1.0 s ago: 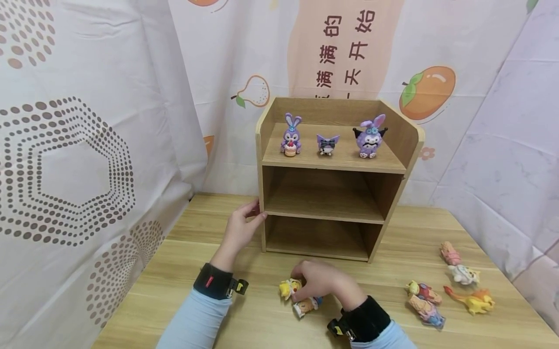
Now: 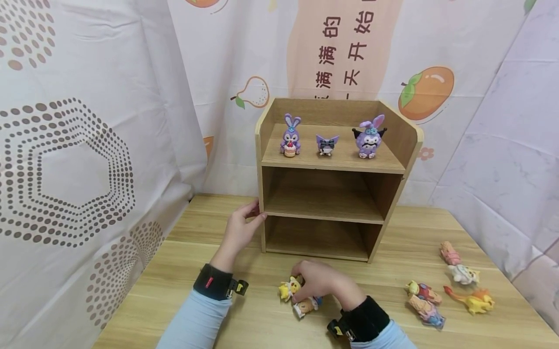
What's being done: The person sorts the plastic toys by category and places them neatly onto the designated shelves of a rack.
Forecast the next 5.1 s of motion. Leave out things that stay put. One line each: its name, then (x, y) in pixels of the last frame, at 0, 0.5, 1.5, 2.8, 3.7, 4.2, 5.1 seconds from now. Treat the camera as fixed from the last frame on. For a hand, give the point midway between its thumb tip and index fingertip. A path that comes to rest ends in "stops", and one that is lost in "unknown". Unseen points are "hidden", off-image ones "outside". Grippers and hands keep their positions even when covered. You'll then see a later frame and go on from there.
yellow Pikachu figure with white hood: (290, 288) (290, 288) (291, 277) (316, 235) (334, 218) (328, 211) (308, 189)
right hand: (297, 293) (296, 294) (295, 283) (319, 240) (336, 223) (330, 214) (311, 194)

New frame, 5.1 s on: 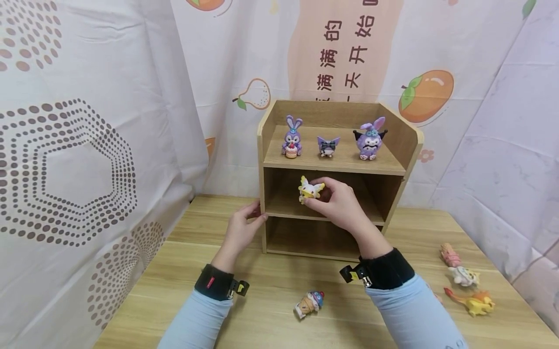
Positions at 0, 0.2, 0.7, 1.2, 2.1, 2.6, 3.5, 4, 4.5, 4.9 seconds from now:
yellow Pikachu figure with white hood: (309, 190) (304, 191) (298, 191) (291, 192) (286, 193) stops
right hand: (313, 195) (308, 193) (302, 192) (297, 193) (292, 194) (292, 193) (301, 189) (312, 191) (325, 202) (334, 212)

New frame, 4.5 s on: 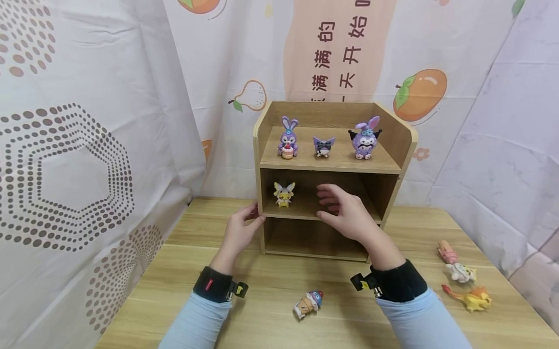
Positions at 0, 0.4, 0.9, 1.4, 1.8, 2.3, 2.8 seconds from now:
right hand: (322, 202) (330, 211) (348, 219) (375, 223) (397, 222) (425, 224) (453, 237)

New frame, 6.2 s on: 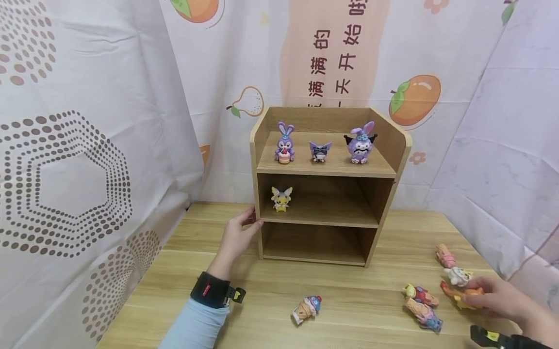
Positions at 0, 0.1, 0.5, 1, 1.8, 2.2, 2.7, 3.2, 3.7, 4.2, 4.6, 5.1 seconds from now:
yellow Pikachu figure with orange hood and tail: hidden hidden (468, 281) (465, 264) (435, 251) (415, 246) (391, 238) (376, 231) (360, 223) (348, 219) (336, 212) (326, 204)

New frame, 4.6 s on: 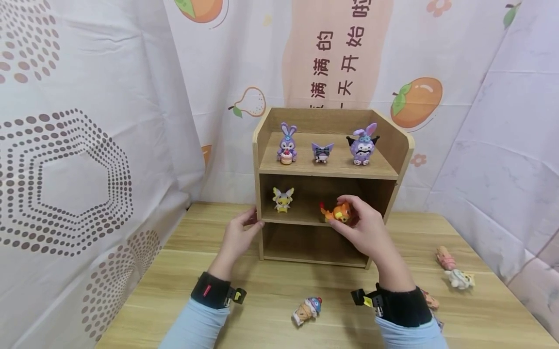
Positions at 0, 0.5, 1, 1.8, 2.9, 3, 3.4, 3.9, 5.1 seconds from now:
yellow Pikachu figure with orange hood and tail: (339, 213) (328, 205) (322, 200) (313, 198) (310, 200) (310, 200) (310, 200) stops
right hand: (340, 213) (327, 205) (320, 201) (310, 200) (307, 198) (307, 198) (315, 195) (315, 196) (318, 200)

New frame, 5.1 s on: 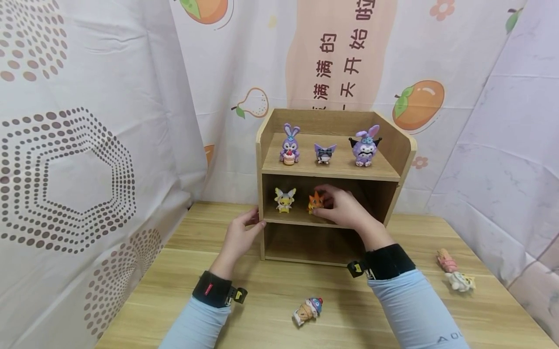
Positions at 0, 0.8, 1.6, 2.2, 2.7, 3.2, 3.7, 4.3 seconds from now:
right hand: (319, 201) (323, 202) (340, 213) (366, 225) (397, 229) (423, 236) (439, 246) (451, 262)

